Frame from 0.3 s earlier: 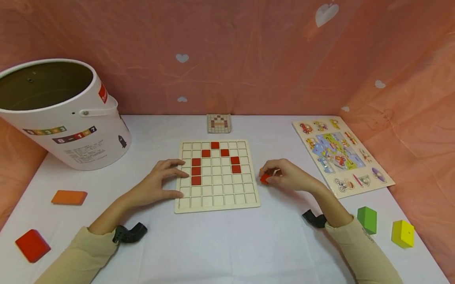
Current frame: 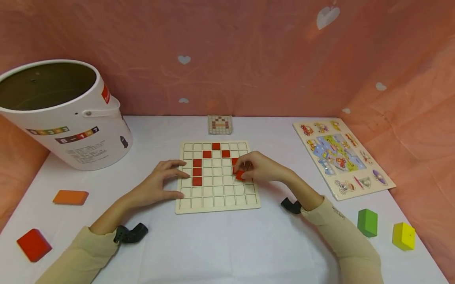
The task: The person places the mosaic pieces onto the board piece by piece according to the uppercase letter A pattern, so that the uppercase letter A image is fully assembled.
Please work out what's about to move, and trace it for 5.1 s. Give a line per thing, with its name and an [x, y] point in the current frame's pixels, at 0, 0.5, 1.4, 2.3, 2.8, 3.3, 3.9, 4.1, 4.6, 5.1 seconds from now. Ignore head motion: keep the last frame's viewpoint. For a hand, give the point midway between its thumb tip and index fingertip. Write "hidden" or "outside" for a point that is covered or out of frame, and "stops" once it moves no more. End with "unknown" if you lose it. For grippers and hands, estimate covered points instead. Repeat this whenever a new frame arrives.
orange square mosaic tile: hidden hidden hidden [265, 172] [269, 174] [228, 162] [208, 171] stops
right hand: [237, 176] [234, 178] [233, 174] [260, 171] [261, 174] [224, 163] [204, 169] [203, 168] [214, 160] [282, 168]

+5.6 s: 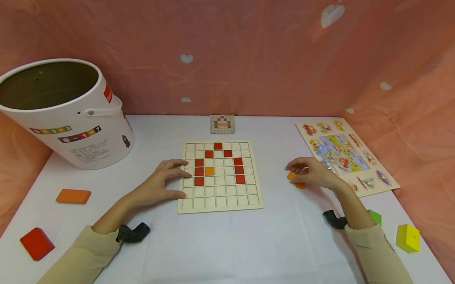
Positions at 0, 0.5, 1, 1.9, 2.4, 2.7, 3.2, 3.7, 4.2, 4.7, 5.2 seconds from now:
orange square mosaic tile: [291, 176] [293, 177] [251, 165] [222, 171] stops
orange square mosaic tile: [300, 185] [300, 185] [300, 185] [300, 185] [300, 185] [300, 185] [300, 185] [299, 185] [297, 185] [295, 188] [290, 188]
right hand: [286, 176] [288, 177] [247, 164] [217, 170] [217, 169] [220, 166] [276, 174] [290, 182] [288, 185] [285, 189] [282, 190]

